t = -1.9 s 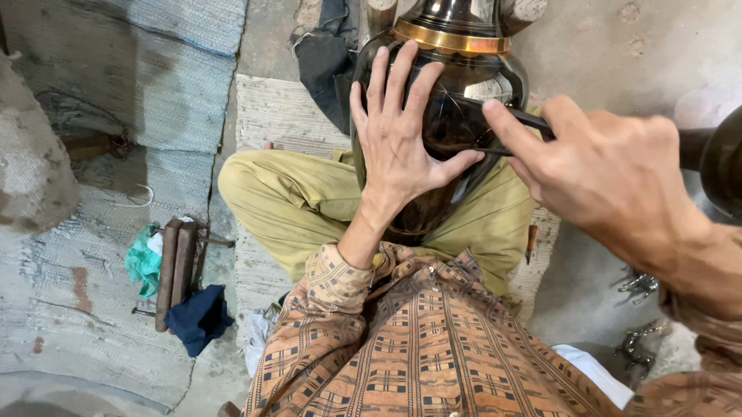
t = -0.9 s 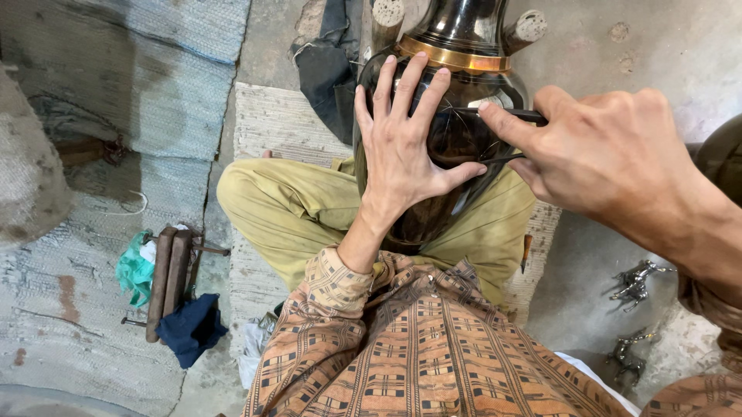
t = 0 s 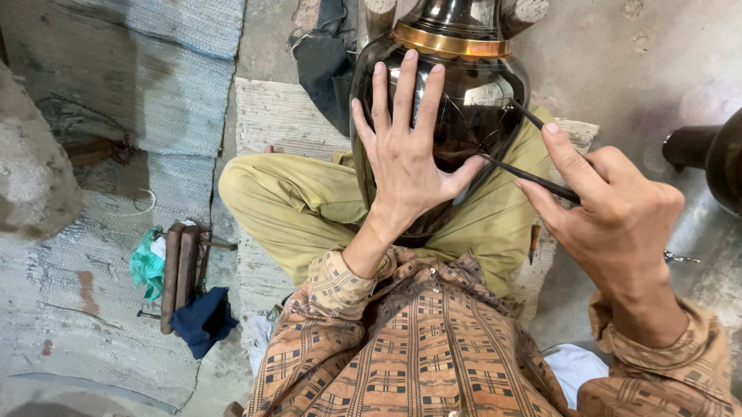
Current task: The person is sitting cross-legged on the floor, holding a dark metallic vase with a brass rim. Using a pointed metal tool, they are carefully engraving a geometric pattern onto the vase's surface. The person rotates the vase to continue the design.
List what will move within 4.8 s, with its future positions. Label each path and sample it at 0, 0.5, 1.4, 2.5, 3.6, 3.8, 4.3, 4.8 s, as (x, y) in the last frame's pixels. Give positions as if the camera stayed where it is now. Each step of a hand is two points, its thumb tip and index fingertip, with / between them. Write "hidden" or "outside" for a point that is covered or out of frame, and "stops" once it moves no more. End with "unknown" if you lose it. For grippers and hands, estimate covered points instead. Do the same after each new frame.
pointed metal divider compass: (550, 168) (551, 170) (520, 136) (548, 170) (518, 132) (517, 127) (527, 125) (538, 151)
right hand: (522, 184)/(551, 128) (520, 187)/(552, 129) (511, 172)/(490, 110) (516, 188)/(552, 132) (512, 161)/(486, 104) (506, 159)/(484, 104) (509, 161)/(493, 98) (516, 177)/(535, 103)

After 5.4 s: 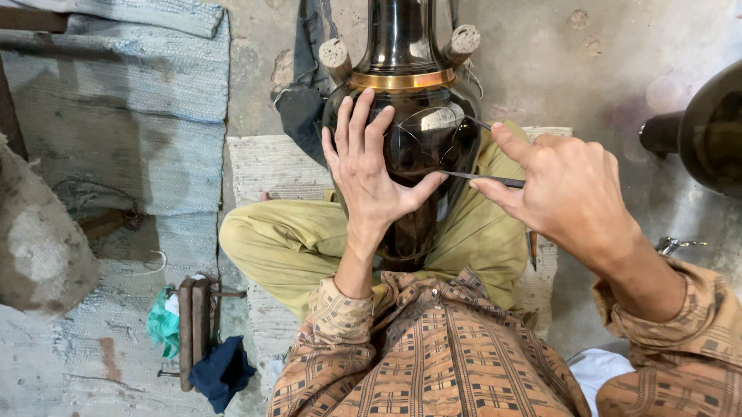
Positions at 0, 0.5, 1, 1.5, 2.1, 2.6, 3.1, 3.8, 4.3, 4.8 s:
pointed metal divider compass: (499, 162) (526, 115) (514, 138) (526, 170) (515, 173) (512, 172) (512, 173) (507, 171) (498, 161) (481, 146)
left hand: (442, 172)/(388, 109) (413, 182)/(321, 125) (331, 165)/(323, 111) (342, 150)/(316, 114) (449, 160)/(387, 102) (451, 161)/(385, 104) (451, 161)/(387, 103) (450, 164)/(386, 101) (444, 172)/(393, 100) (435, 163)/(381, 83)
right hand: (476, 185)/(497, 125) (497, 118)/(508, 114) (492, 143)/(501, 151) (492, 188)/(520, 150) (490, 187)/(516, 137) (491, 185)/(514, 137) (494, 185)/(513, 140) (489, 187)/(506, 135) (485, 186)/(487, 133) (479, 173)/(457, 125)

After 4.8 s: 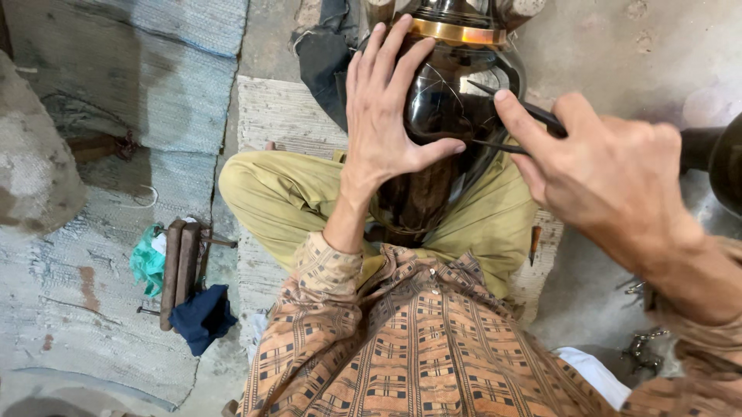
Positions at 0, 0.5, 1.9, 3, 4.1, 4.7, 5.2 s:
pointed metal divider compass: (524, 127) (508, 109) (542, 153) (513, 122) (530, 142) (535, 151) (519, 130)
left hand: (466, 139)/(426, 36) (462, 142)/(425, 44) (476, 144)/(428, 53) (471, 145)/(423, 54) (468, 149)/(423, 61) (469, 149)/(426, 62) (466, 153)/(417, 64)
right hand: (514, 158)/(504, 99) (514, 139)/(474, 86) (513, 174)/(542, 111) (512, 138)/(479, 91) (511, 169)/(534, 91) (509, 176)/(542, 110) (504, 162)/(485, 96)

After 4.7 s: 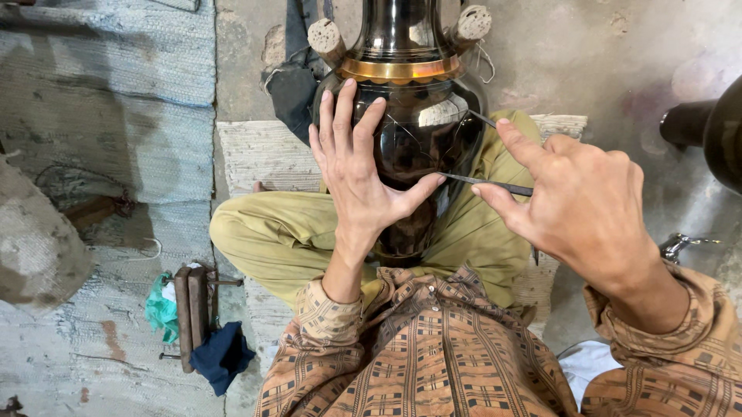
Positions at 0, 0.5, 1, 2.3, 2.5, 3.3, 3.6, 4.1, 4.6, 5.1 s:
pointed metal divider compass: (503, 166) (479, 152) (462, 143) (494, 161) (496, 166) (530, 108) (513, 123) (510, 178) stops
left hand: (439, 171)/(378, 99) (437, 175)/(371, 100) (435, 176)/(372, 96) (436, 176)/(375, 101) (437, 177)/(376, 103) (399, 182)/(311, 115) (343, 185)/(313, 118) (318, 148)/(321, 106) (442, 167)/(381, 102) (442, 163)/(375, 100)
right hand: (482, 193)/(503, 124) (472, 183)/(440, 124) (472, 164)/(421, 123) (472, 189)/(477, 116) (478, 197)/(493, 126) (500, 102)/(511, 101) (496, 123)/(494, 128) (475, 191)/(504, 163) (486, 194)/(517, 150) (488, 191)/(511, 147)

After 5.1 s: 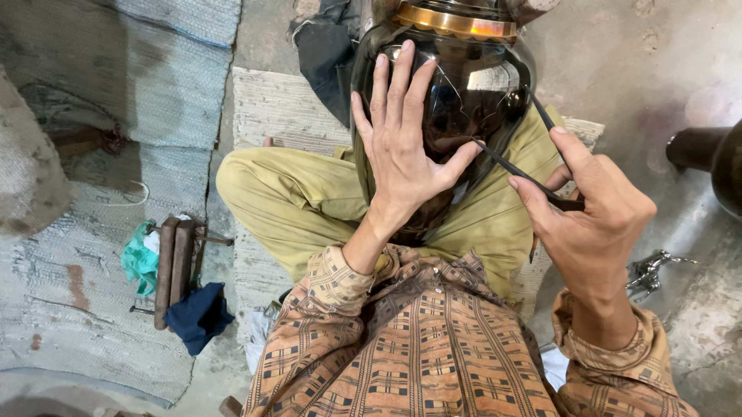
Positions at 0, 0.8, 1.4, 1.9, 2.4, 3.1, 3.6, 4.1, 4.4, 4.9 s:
dark metallic vase with brass band: (443, 107) (429, 104) (422, 95) (423, 94) (428, 94) (434, 100) (441, 104) (438, 104) (436, 104) (450, 106)
pointed metal divider compass: (548, 170) (523, 125) (501, 96) (511, 95) (527, 118) (531, 139) (567, 133) (547, 110) (554, 150) (565, 166)
left hand: (475, 143)/(427, 61) (466, 137)/(406, 31) (462, 137)/(411, 33) (463, 136)/(414, 35) (462, 136)/(413, 38) (463, 137)/(413, 42) (454, 143)/(385, 50) (374, 136)/(343, 69) (341, 93)/(374, 77) (452, 149)/(394, 68)
right hand: (518, 178)/(556, 134) (501, 160)/(504, 95) (498, 139)/(474, 73) (499, 139)/(484, 68) (509, 144)/(525, 73) (504, 160)/(541, 100) (527, 152)/(581, 82) (531, 103)/(523, 115) (518, 148)/(538, 139) (526, 175)/(590, 120)

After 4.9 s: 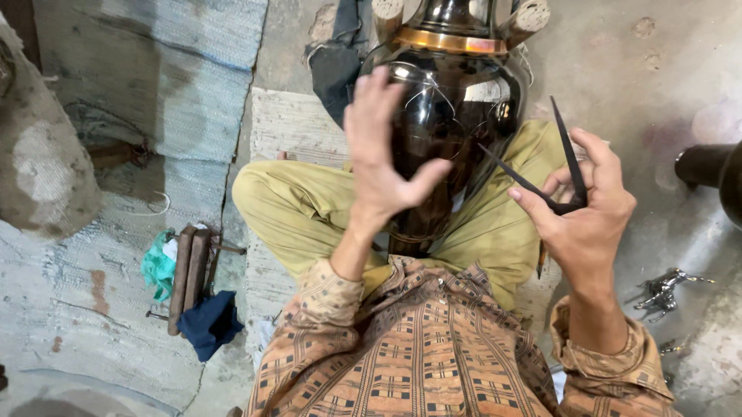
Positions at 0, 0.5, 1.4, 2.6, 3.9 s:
dark metallic vase with brass band: (442, 118) (438, 119) (436, 115) (422, 108) (425, 113)
pointed metal divider compass: (552, 175) (541, 170) (529, 159) (492, 105) (516, 139)
left hand: (444, 158)/(389, 84) (476, 150)/(426, 75) (471, 153)/(421, 69) (457, 142)/(408, 55) (453, 143)/(404, 59)
right hand: (516, 184)/(574, 131) (515, 180)/(550, 132) (505, 179)/(533, 121) (501, 129)/(470, 80) (495, 161)/(527, 104)

